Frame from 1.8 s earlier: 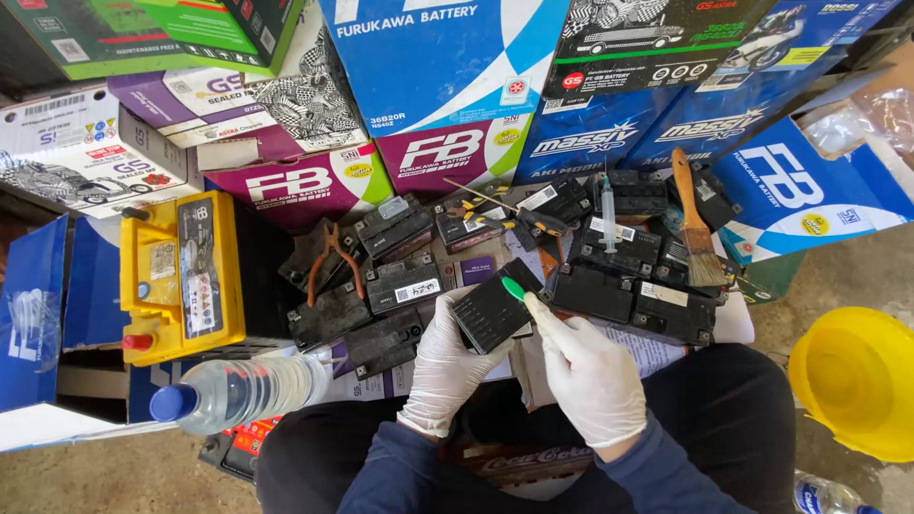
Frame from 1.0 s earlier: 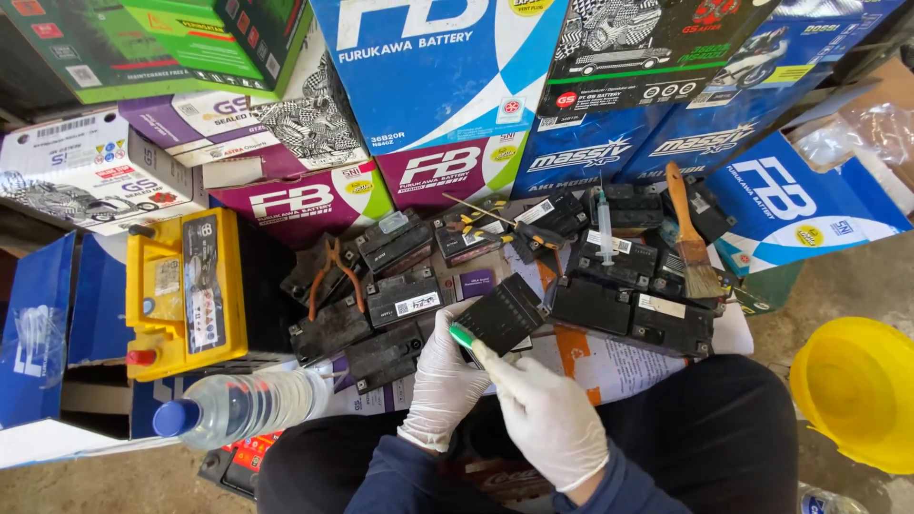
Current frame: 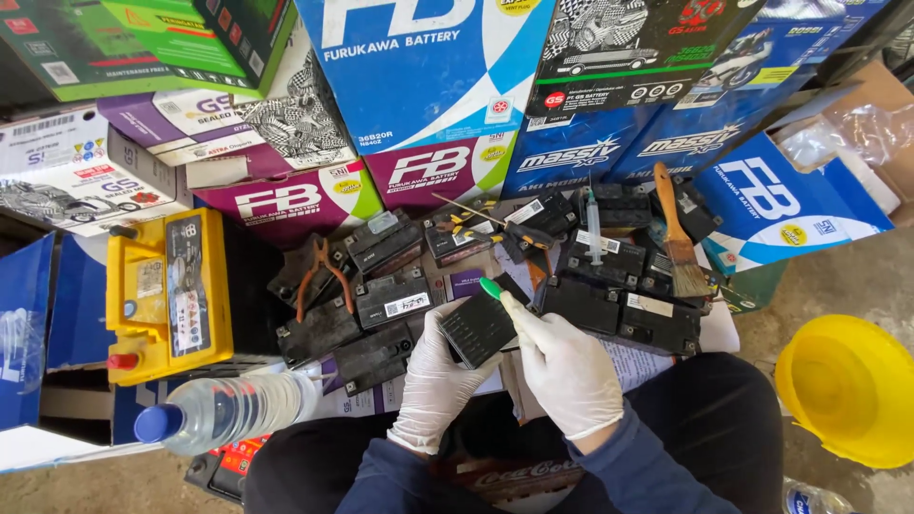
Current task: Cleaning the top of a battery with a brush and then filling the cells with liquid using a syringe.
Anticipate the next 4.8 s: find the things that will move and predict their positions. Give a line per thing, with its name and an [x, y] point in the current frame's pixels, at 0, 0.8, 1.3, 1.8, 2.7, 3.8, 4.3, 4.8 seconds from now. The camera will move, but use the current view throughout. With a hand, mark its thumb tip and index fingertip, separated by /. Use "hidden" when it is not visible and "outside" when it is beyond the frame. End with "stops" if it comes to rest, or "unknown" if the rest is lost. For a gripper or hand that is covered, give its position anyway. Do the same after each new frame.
green and white toothbrush: [507, 300] [474, 341] [517, 296] [514, 287] [495, 315] [519, 325] [528, 326] [500, 353]
right hand: [525, 332]/[506, 293] [489, 373]/[469, 337] [539, 327]/[517, 288] [532, 315]/[515, 282] [510, 350]/[496, 309] [543, 359]/[521, 321] [542, 363]/[533, 322] [524, 388]/[504, 349]

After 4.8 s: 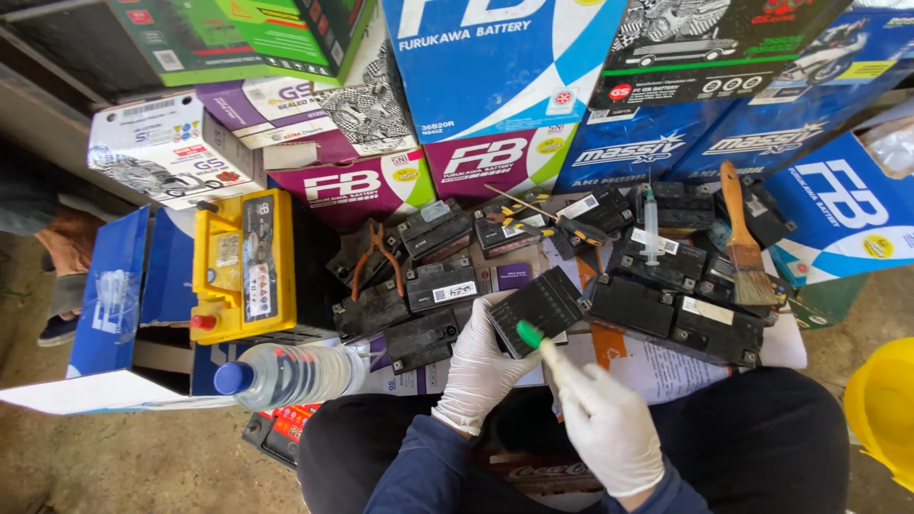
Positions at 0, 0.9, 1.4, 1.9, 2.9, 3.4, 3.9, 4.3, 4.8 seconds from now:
green and white toothbrush: [546, 347] [575, 323] [567, 320] [538, 356] [536, 361] [579, 316] [586, 306] [566, 330] [573, 325]
left hand: [547, 349]/[511, 299] [544, 349]/[509, 300] [543, 349]/[508, 301] [546, 350]/[510, 297] [547, 350]/[512, 297] [543, 348]/[505, 296] [551, 343]/[516, 278] [553, 340]/[538, 268] [553, 342]/[526, 265]
right hand: [567, 383]/[550, 342] [594, 360]/[579, 320] [587, 358]/[570, 314] [561, 387]/[540, 349] [562, 392]/[538, 357] [587, 350]/[574, 313] [594, 337]/[585, 302] [579, 365]/[567, 325] [586, 361]/[576, 321]

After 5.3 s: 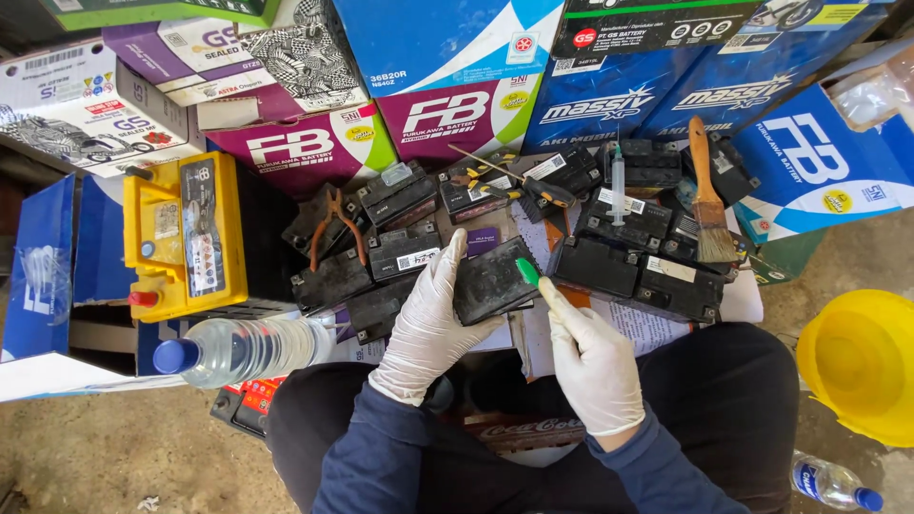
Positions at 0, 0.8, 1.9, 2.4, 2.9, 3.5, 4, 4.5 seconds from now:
green and white toothbrush: [544, 286] [505, 315] [547, 299] [549, 299] [551, 295] [486, 327] stops
left hand: [500, 322]/[461, 234] [495, 323]/[469, 265] stops
right hand: [556, 323]/[547, 282] [521, 348]/[507, 307] [556, 335]/[553, 296] [558, 335]/[553, 297] [562, 331]/[556, 292] [505, 361]/[484, 321] [502, 356]/[485, 319] [499, 364]/[484, 325]

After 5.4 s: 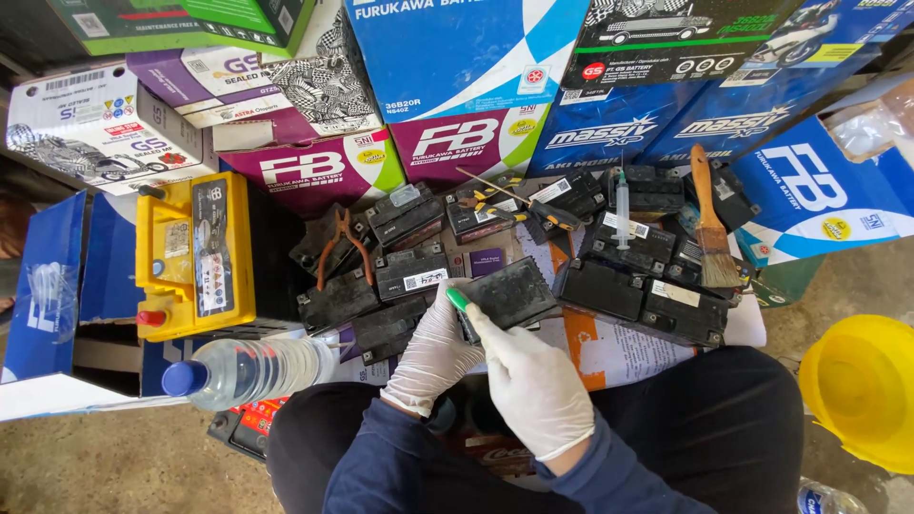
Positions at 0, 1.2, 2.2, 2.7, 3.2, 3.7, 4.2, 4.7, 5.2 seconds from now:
green and white toothbrush: [473, 311] [525, 281] [489, 345] [507, 335] [545, 324] [536, 327] [558, 318] stops
right hand: [494, 349]/[469, 307] [544, 316]/[524, 272] [514, 383]/[487, 339] [530, 370]/[507, 327] [559, 360]/[548, 321] [558, 362]/[541, 319] [571, 355]/[563, 315] stops

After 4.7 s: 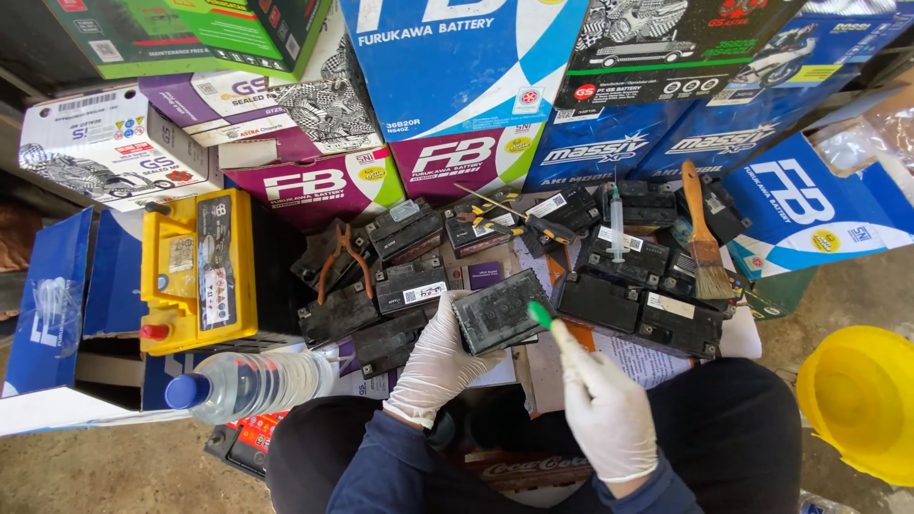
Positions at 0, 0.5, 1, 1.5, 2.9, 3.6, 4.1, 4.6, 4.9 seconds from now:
green and white toothbrush: [557, 328] [555, 328] [559, 326] [554, 329] [524, 334] [518, 306] [498, 308] [481, 313] [520, 289]
right hand: [567, 367]/[562, 326] [569, 367]/[563, 325] [569, 363]/[565, 322] [564, 362]/[556, 325] [544, 374]/[523, 327] [532, 341]/[514, 297] [519, 345]/[496, 299] [500, 348]/[479, 303] [534, 323]/[518, 279]

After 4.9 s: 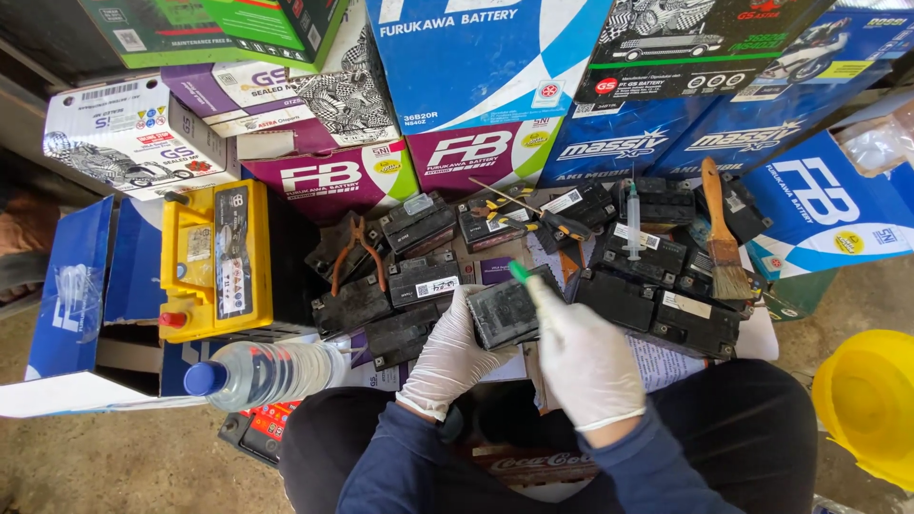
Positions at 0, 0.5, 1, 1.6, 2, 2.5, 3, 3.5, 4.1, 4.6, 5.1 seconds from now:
green and white toothbrush: [534, 284] [526, 287] [529, 292] [520, 346] [531, 335] [533, 331] [508, 348] [571, 302] [513, 358] [519, 347] [556, 327]
right hand: [548, 319]/[532, 274] [540, 320]/[523, 274] [545, 324]/[527, 279] [538, 381]/[521, 338] [546, 370]/[532, 326] [552, 368]/[534, 323] [533, 380]/[511, 338] [581, 337]/[572, 300] [536, 387]/[515, 352] [544, 382]/[524, 343] [568, 359]/[560, 321]

